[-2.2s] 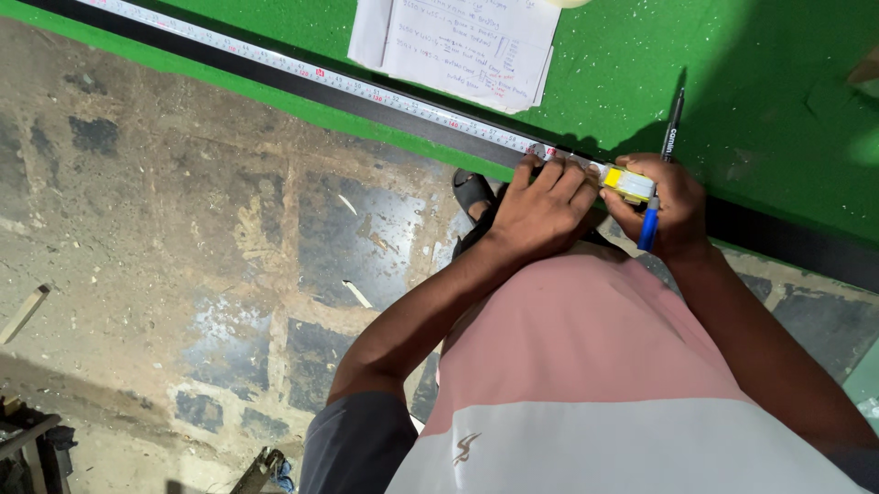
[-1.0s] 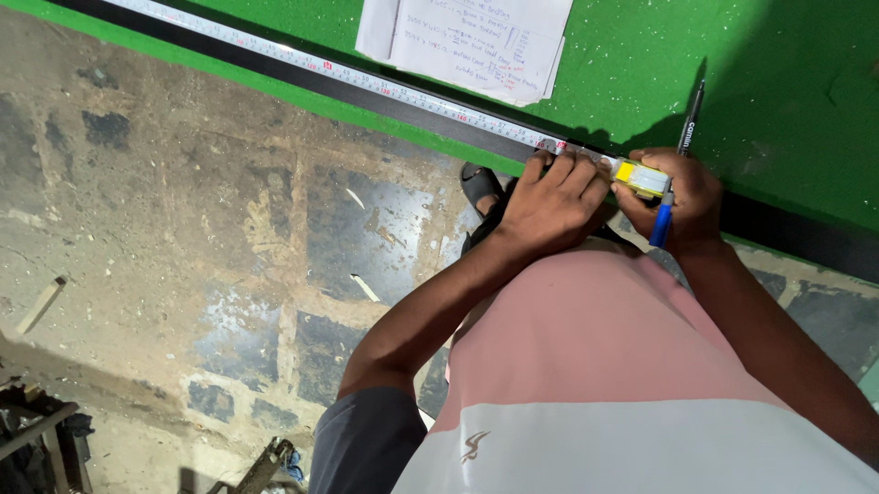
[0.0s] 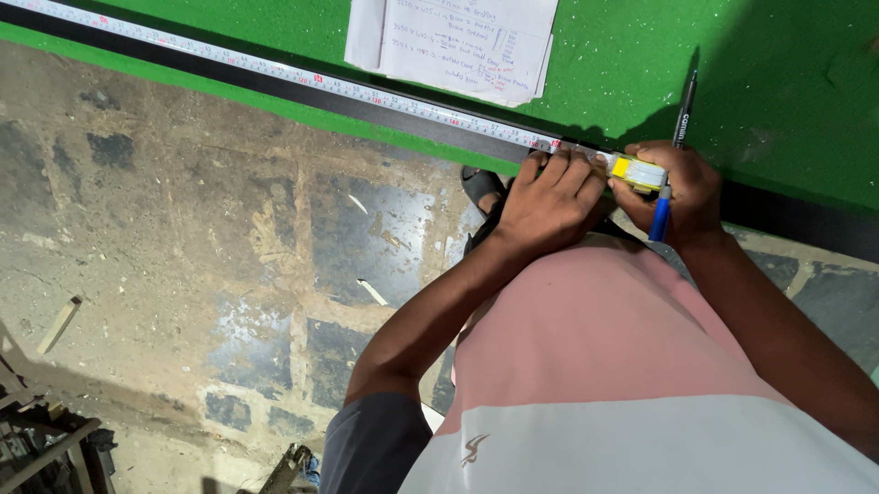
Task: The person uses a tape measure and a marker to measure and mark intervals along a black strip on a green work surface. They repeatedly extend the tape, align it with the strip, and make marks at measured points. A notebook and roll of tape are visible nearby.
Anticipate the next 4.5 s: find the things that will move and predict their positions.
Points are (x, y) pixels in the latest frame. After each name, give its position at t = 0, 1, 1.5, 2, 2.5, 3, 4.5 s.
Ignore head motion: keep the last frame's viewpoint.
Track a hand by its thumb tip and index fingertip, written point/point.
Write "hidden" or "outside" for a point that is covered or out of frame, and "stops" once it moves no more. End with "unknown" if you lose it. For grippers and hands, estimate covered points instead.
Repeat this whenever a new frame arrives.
left hand: (595, 196)/(596, 161) (598, 196)/(601, 166) (595, 196)/(600, 167) (592, 193)/(600, 159) (597, 195)/(599, 160) (609, 197)/(601, 164) (614, 200)/(611, 153)

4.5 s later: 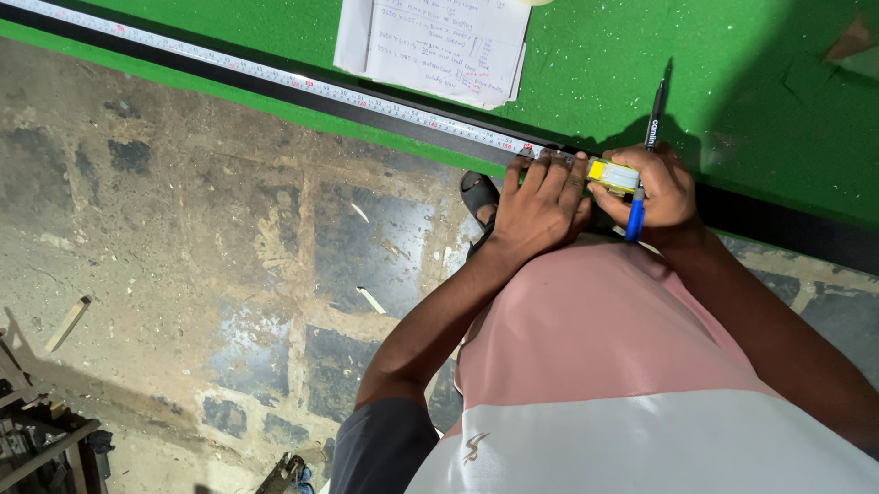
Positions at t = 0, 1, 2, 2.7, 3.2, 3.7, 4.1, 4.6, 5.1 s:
yellow tape measure: (614, 176) (614, 175) (615, 174) (633, 180) (633, 182) (634, 181) (666, 190) (683, 193) (683, 191)
black marker with blue cap: (647, 158) (648, 157) (649, 158) (670, 165) (669, 168) (671, 168) (708, 180) (725, 181) (769, 190)
left hand: (584, 198)/(578, 152) (580, 198)/(575, 155) (578, 198)/(574, 156) (576, 196)/(573, 157) (592, 200)/(588, 161) (598, 197)/(592, 158) (593, 197)/(592, 157) (629, 202)/(633, 168) (630, 202)/(640, 170)
right hand: (592, 186)/(618, 157) (593, 184)/(617, 158) (597, 188)/(621, 158) (611, 191)/(640, 164) (612, 191)/(640, 166) (610, 189)/(641, 172) (642, 202)/(674, 181) (654, 205)/(696, 178) (694, 216)/(719, 173)

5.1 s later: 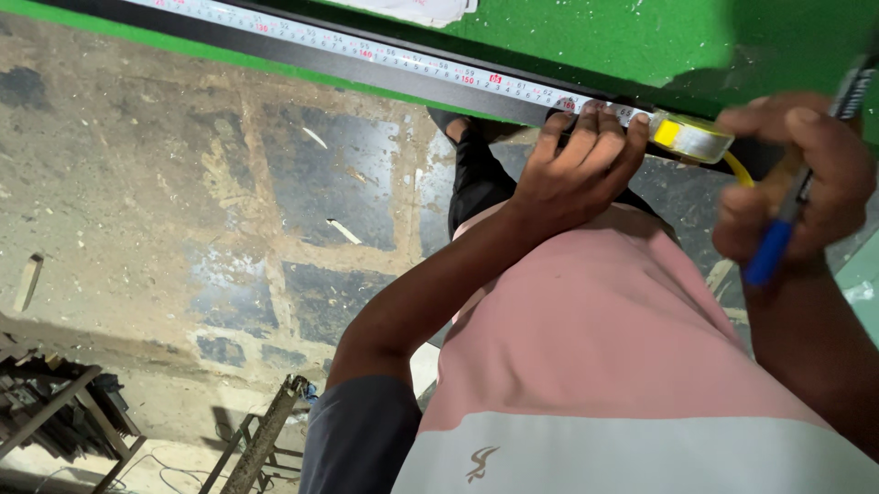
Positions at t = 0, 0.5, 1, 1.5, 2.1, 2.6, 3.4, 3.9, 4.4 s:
yellow tape measure: (691, 139) (706, 139) (717, 136) (721, 137) (721, 139) (711, 139) (691, 140) (800, 162) (814, 169)
black marker with blue cap: (816, 165) (593, 170) (601, 161) (592, 155) (591, 158) (664, 130) (728, 124) (846, 145) (862, 146)
left hand: (623, 152)/(639, 112) (619, 174)/(618, 128) (620, 177)/(617, 127) (617, 177)/(618, 134) (616, 172)/(618, 131) (620, 165)/(630, 128) (636, 167)/(639, 126) stops
right hand: (709, 196)/(749, 134) (572, 162)/(581, 143) (574, 150)/(588, 132) (569, 144)/(576, 129) (568, 152)/(578, 136) (628, 142)/(635, 123) (672, 152)/(704, 132) (765, 166)/(816, 150) (777, 166)/(830, 154)

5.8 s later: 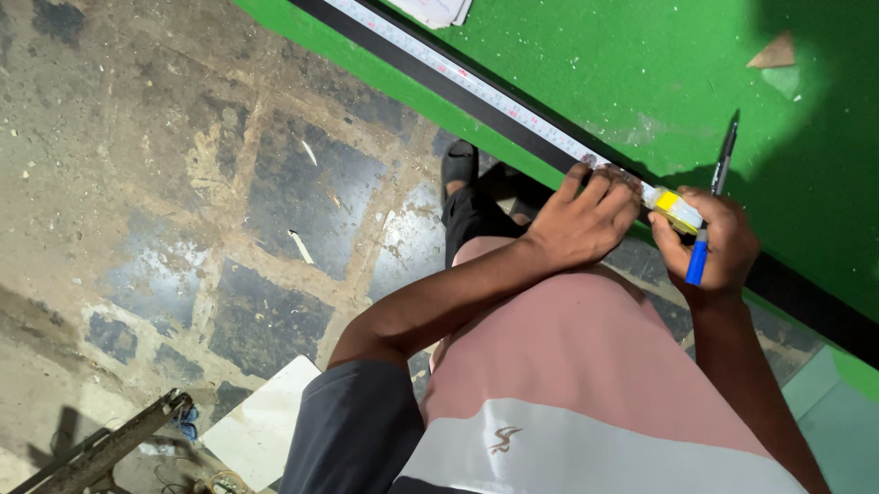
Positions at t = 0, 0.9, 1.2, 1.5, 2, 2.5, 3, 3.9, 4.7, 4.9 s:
yellow tape measure: (677, 211) (741, 248) (789, 272) (791, 276) (840, 317) outside outside outside outside outside
black marker with blue cap: (714, 202) (775, 253) (827, 263) (830, 270) outside outside outside outside outside outside
left hand: (622, 215)/(633, 183) (633, 225)/(648, 186) (695, 264)/(716, 230) (740, 292)/(758, 253) (785, 324)/(809, 290) (833, 348)/(862, 320) (878, 379)/outside (856, 374)/outside (837, 378)/(847, 357) (831, 380)/(842, 357)
right hand: (652, 216)/(692, 202) (715, 257)/(753, 244) (754, 277)/(796, 269) (775, 291)/(812, 274) (814, 325)/(855, 313) (870, 355)/outside outside outside (878, 341)/outside (861, 341)/(868, 330)

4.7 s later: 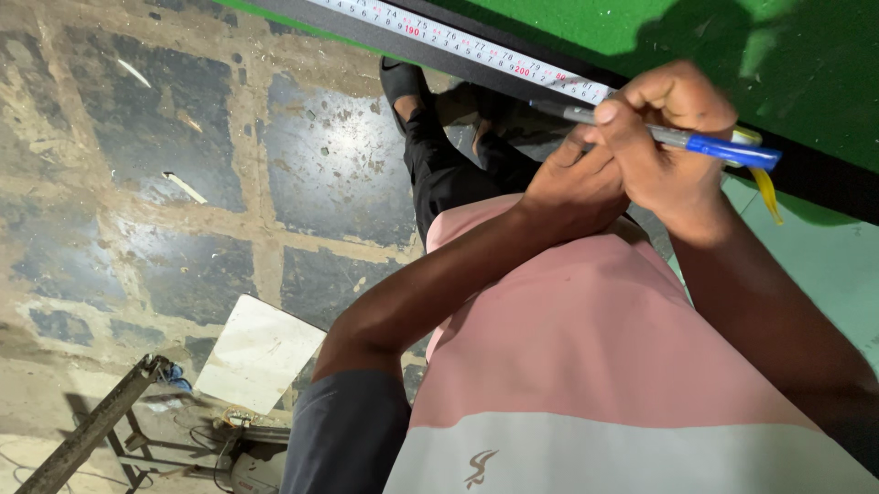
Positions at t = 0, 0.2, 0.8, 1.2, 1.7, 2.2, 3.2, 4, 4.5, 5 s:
yellow tape measure: (739, 141) (735, 143) (736, 141) (736, 141) (743, 143) (704, 135) (699, 134) (719, 131) (745, 136) (852, 146)
black marker with blue cap: (659, 134) (637, 137) (622, 134) (621, 133) (645, 138) (728, 127) (721, 135) (769, 138) (776, 152) outside
left hand: (630, 174)/(637, 144) (631, 178)/(638, 146) (622, 187)/(626, 156) (624, 184)/(632, 151) (630, 176)/(645, 142) (629, 173)/(653, 124) (628, 185)/(620, 170) (606, 189)/(625, 170) (661, 185)/(671, 183) (609, 166)/(610, 149)
right hand: (602, 107)/(616, 99) (588, 114)/(591, 96) (574, 116)/(577, 104) (576, 115)/(576, 103) (596, 115)/(597, 99) (668, 124)/(705, 103) (668, 128)/(705, 97) (699, 120)/(786, 88) (700, 143)/(770, 137) (806, 132)/outside

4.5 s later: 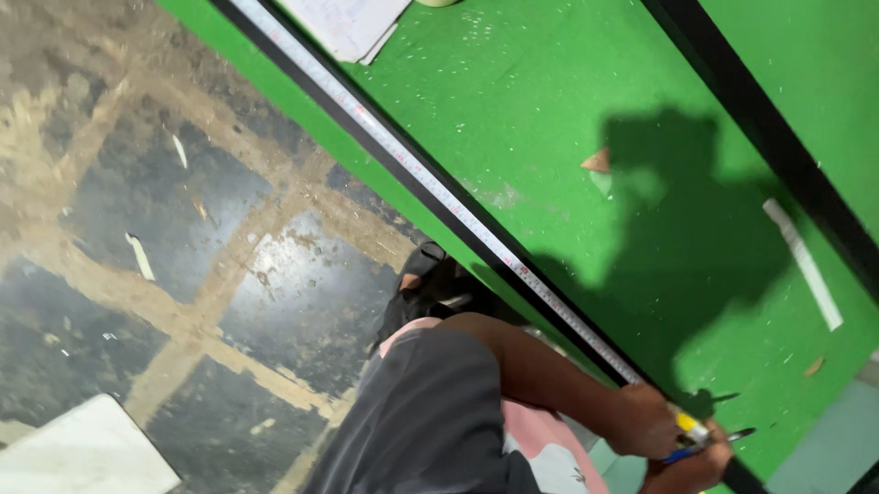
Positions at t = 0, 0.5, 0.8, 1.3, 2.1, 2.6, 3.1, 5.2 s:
yellow tape measure: (691, 428) (742, 455) outside outside outside outside outside outside
black marker with blue cap: (707, 445) (754, 469) outside outside outside outside outside hidden
left hand: (640, 442)/(645, 442) (612, 417)/(612, 405) (637, 429)/(634, 408) (653, 439)/(638, 426) (637, 427)/(622, 427) (629, 424)/(614, 425) (634, 424)/(615, 415) outside
right hand: (665, 423)/(702, 433) (717, 436)/(757, 449) (744, 471)/(784, 487) outside outside outside outside unknown

